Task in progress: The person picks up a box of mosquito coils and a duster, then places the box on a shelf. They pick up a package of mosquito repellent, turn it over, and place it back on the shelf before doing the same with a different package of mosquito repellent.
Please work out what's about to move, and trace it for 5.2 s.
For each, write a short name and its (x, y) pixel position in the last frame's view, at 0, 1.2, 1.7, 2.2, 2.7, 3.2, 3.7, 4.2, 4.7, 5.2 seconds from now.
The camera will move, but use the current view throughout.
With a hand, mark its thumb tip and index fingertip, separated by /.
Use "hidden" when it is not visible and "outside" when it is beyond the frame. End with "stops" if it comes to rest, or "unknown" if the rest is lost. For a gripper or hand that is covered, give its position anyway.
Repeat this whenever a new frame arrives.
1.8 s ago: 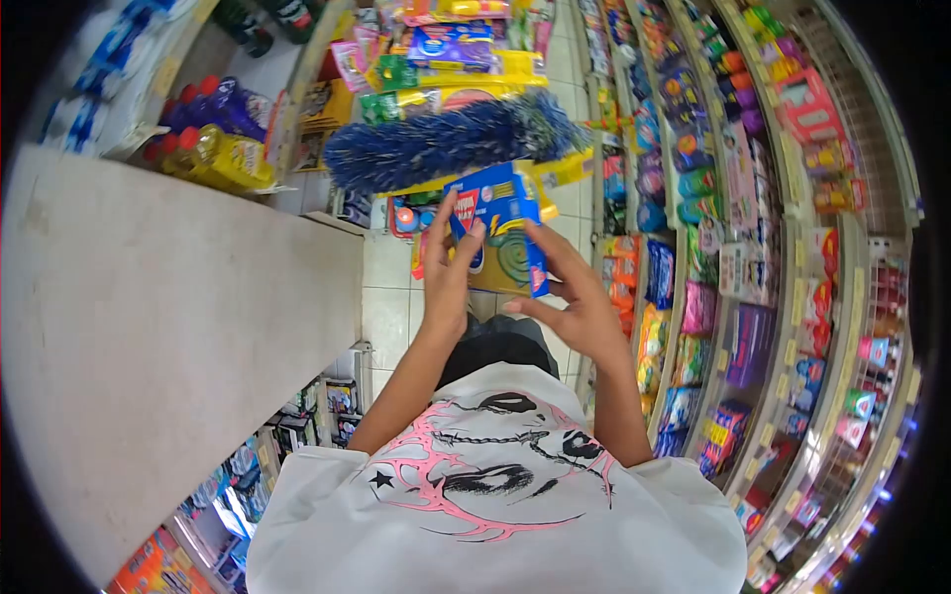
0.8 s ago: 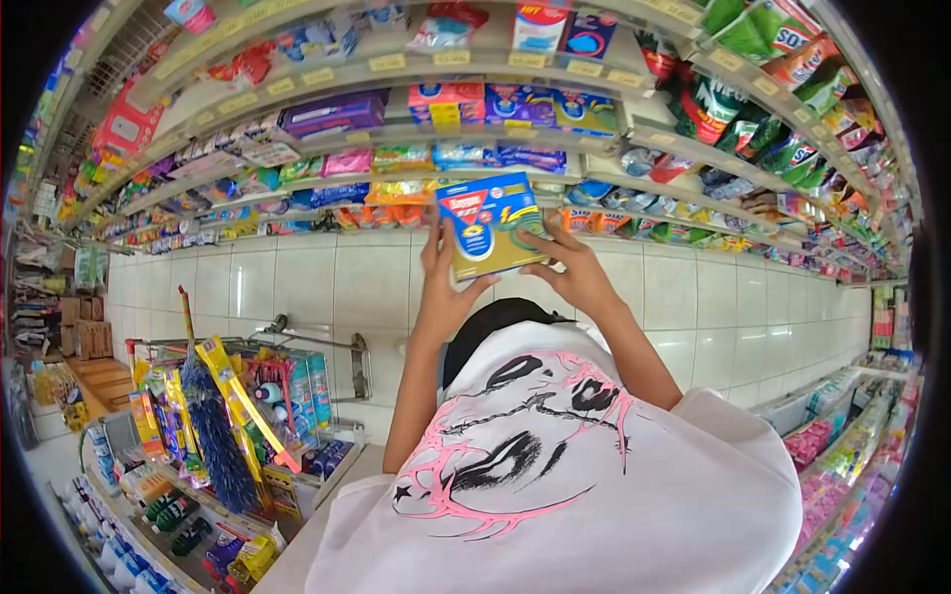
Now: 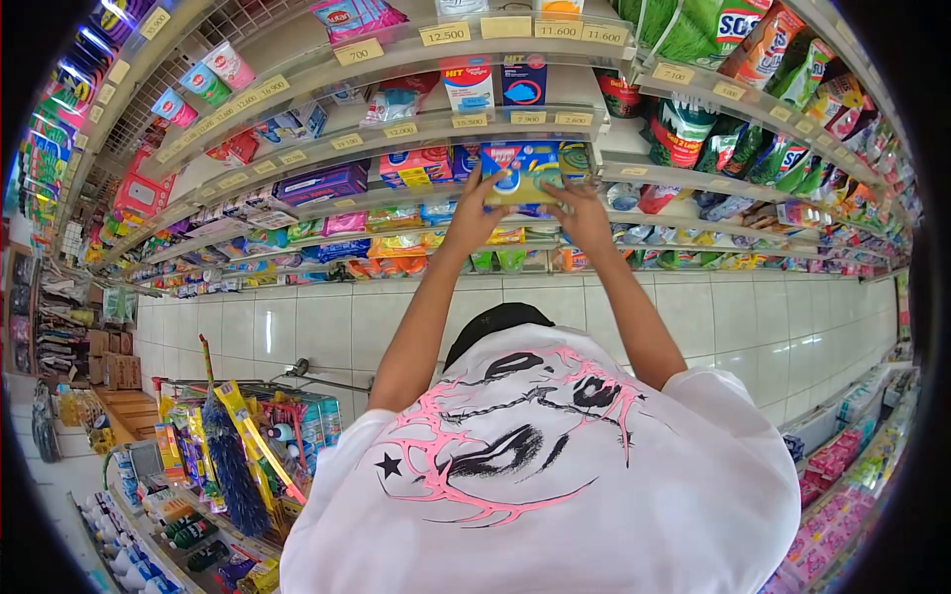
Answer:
blue and gold mosquito coil box: (522, 174) (545, 168) stops
blue feather duster: (232, 463) (232, 463) (232, 463) (236, 469) (218, 476) (157, 353) (284, 303) (279, 307) (268, 317) (284, 310)
left hand: (515, 210)/(502, 171) (485, 250)/(484, 246) (393, 472)/(391, 466) (410, 482)/(411, 478) (330, 525)/(335, 522) (198, 466)/(176, 465) (199, 465)/(185, 458) (208, 474)/(195, 467) (219, 467)/(186, 456) (218, 466)/(180, 448)
right hand: (545, 209)/(545, 182) (543, 219)/(547, 215) (331, 338)/(315, 325) (227, 447)/(209, 449) (201, 445)/(187, 455) (195, 365)/(176, 343) (299, 334)/(297, 308) (302, 331)/(299, 302) (292, 335)/(286, 314) (306, 326)/(302, 307)

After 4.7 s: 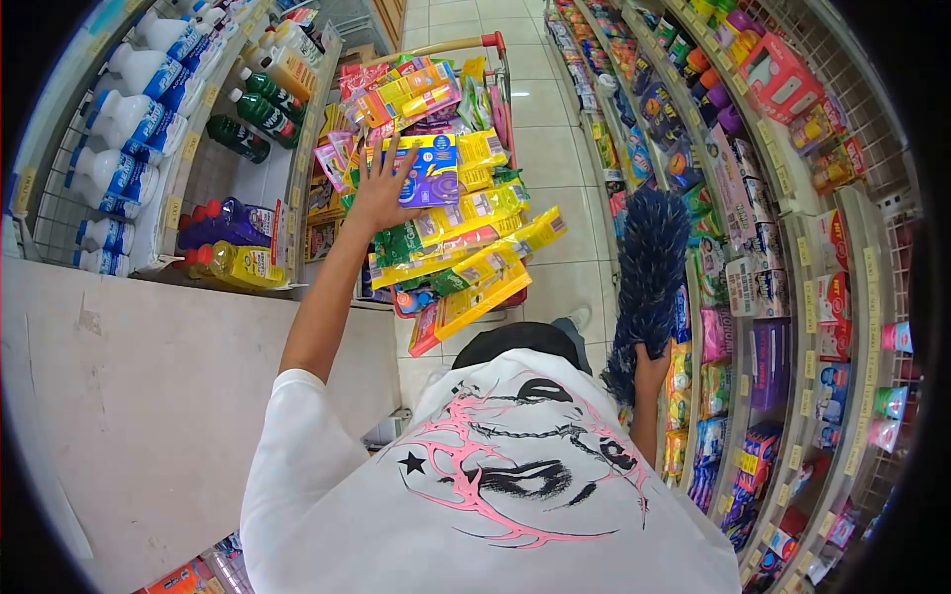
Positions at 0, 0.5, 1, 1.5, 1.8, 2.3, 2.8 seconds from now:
blue and purple mosquito coil box: (419, 171) (436, 174) (459, 221) (541, 303) (524, 360) (605, 466) (621, 510)
blue feather duster: (648, 285) (653, 305) (649, 308) (646, 341) (588, 363) (672, 524) (650, 540)
left hand: (421, 211)/(423, 149) (426, 214)/(439, 141) (430, 231)/(468, 213) (480, 284)/(535, 277) (514, 328)/(564, 326) (576, 464)/(617, 467) (614, 510)/(644, 517)
right hand: (640, 344)/(659, 328) (647, 357)/(663, 344) (652, 346)/(653, 336) (646, 383)/(654, 369) (625, 466)/(637, 435) (638, 565)/(660, 552) outside/(639, 585)

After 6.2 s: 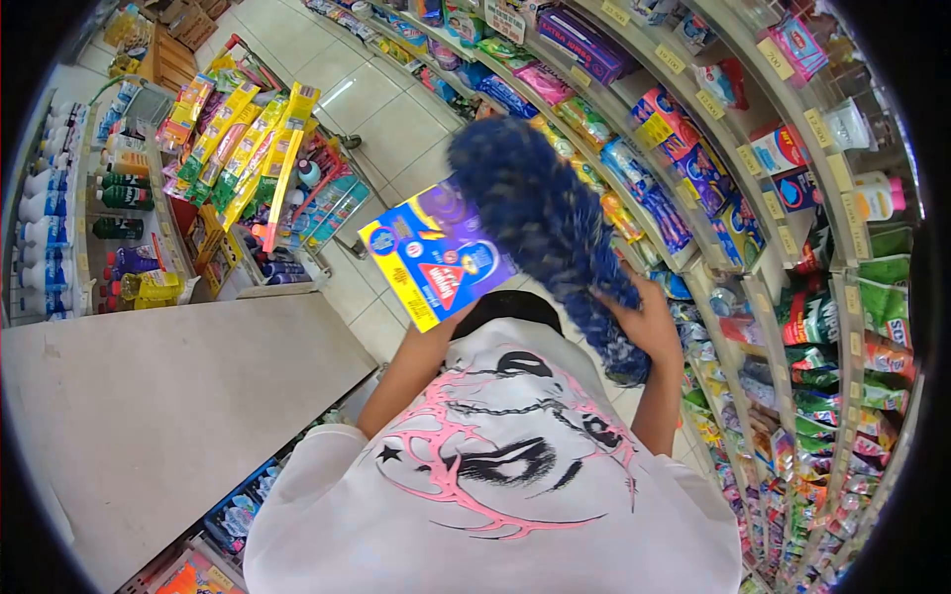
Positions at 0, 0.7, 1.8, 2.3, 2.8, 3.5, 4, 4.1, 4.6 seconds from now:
blue and purple mosquito coil box: (437, 252) (291, 214) hidden hidden (208, 250) (275, 157) (302, 144) (321, 149) (495, 260)
blue feather duster: (547, 238) (510, 174) (249, 173) (228, 175) (234, 161) stops
left hand: (433, 244)/(461, 214) (273, 212)/(286, 177) unknown
right hand: (598, 300)/(606, 265) (508, 234)/(507, 223) (276, 99)/(250, 95) (254, 116)/(225, 100) (208, 226)/(208, 211) (305, 121)/(308, 122) (347, 105)/(341, 111) (369, 113)/(362, 115) (553, 270)/(555, 256)

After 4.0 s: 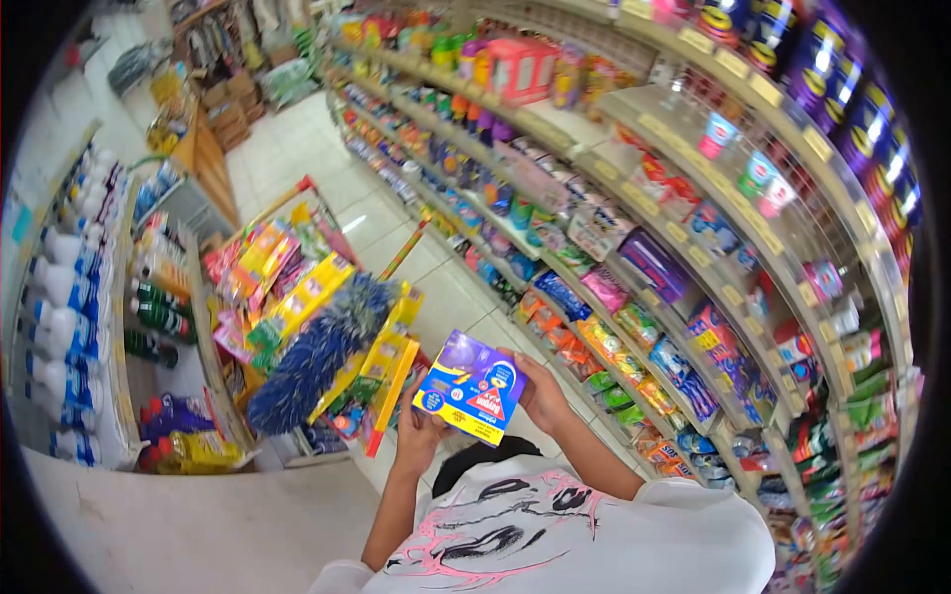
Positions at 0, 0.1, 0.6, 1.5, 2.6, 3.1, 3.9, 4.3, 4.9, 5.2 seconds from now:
blue and purple mosquito coil box: (470, 386) (493, 396) (623, 475) (679, 487) (644, 376) (675, 421) (738, 429) (745, 382) (734, 366) (732, 366)
left hand: (443, 412)/(423, 377) (466, 424)/(446, 386) (609, 497)/(603, 457) (663, 520)/(695, 449) (628, 421)/(629, 334) (666, 379)/(679, 387) (733, 421)/(724, 414) (731, 392)/(726, 373) (713, 345)/(722, 322) (714, 344)/(724, 330)
right hand: (520, 357)/(501, 354) (545, 371)/(525, 364) (665, 478)/(661, 466) (717, 484)/(714, 474) (684, 388)/(700, 360) (703, 454)/(708, 441) (738, 452)/(750, 437) (749, 400)/(761, 389) (740, 382)/(750, 374) (738, 385)/(748, 372)

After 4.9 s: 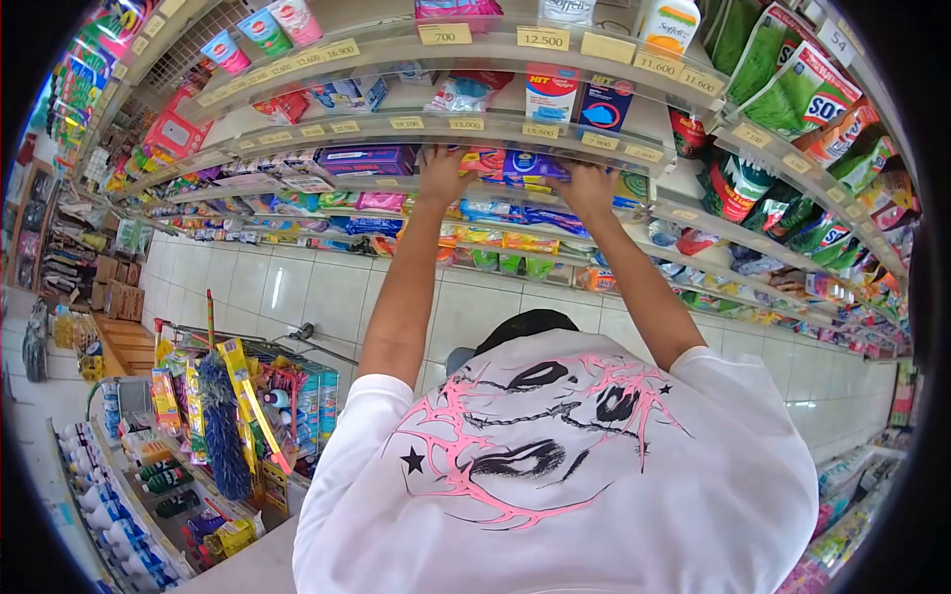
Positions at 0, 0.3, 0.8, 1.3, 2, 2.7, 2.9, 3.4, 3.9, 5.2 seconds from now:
blue and purple mosquito coil box: (535, 169) (534, 171) (538, 172) (528, 170) (563, 176) (563, 176) (563, 176) (563, 176) (563, 176) hidden
left hand: (477, 173)/(468, 142) (474, 172)/(475, 148) (460, 149)/(450, 135) (449, 146)/(444, 136) (441, 147)/(444, 144) (457, 174)/(445, 140) (455, 173)/(445, 142) (451, 172)/(438, 146) (450, 174)/(438, 148) (241, 417)/(239, 409)
right hand: (548, 185)/(562, 163) (551, 189)/(556, 165) (556, 189)/(564, 166) (523, 187)/(537, 149) (494, 179)/(499, 144) (495, 177)/(501, 142) (491, 178)/(500, 143) (484, 176)/(500, 147) (484, 175)/(501, 149) (200, 379)/(200, 373)

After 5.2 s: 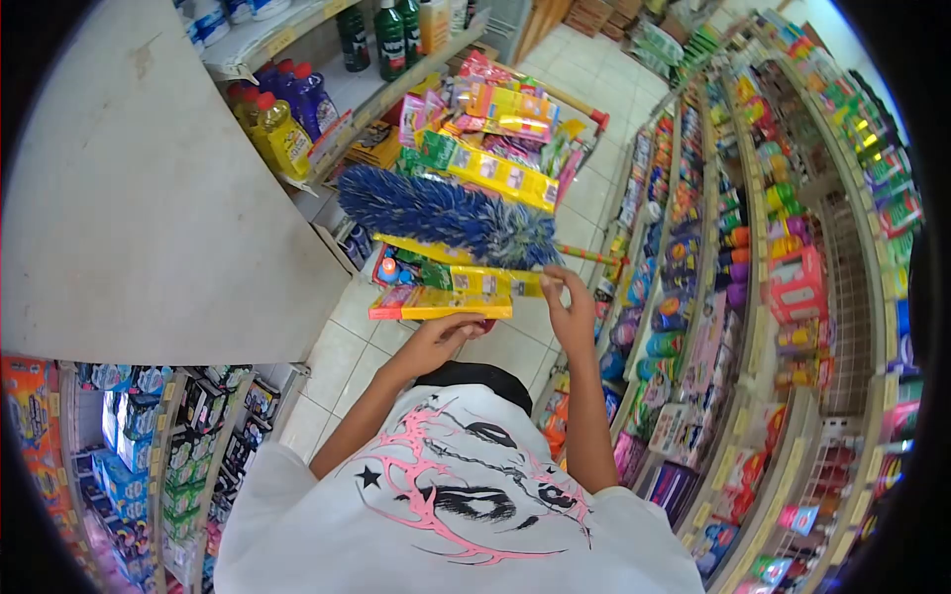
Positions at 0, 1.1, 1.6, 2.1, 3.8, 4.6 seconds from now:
blue feather duster: (446, 217) (591, 109) (669, 173) (644, 191) (454, 376) (426, 255)
pink and yellow Vape repellent package: (498, 128) (498, 128) (494, 124) (473, 217) (390, 270) (448, 385)
left hand: (469, 331)/(481, 319) (512, 127)/(504, 134) (500, 128)/(496, 127) (432, 206)/(485, 191) (381, 321)/(391, 305) (438, 330)/(469, 325)
right hand: (546, 282)/(552, 272) (627, 187)/(624, 172) (649, 257)/(652, 258) (646, 265)/(640, 257) (567, 427)/(569, 382) (450, 372)/(470, 328)

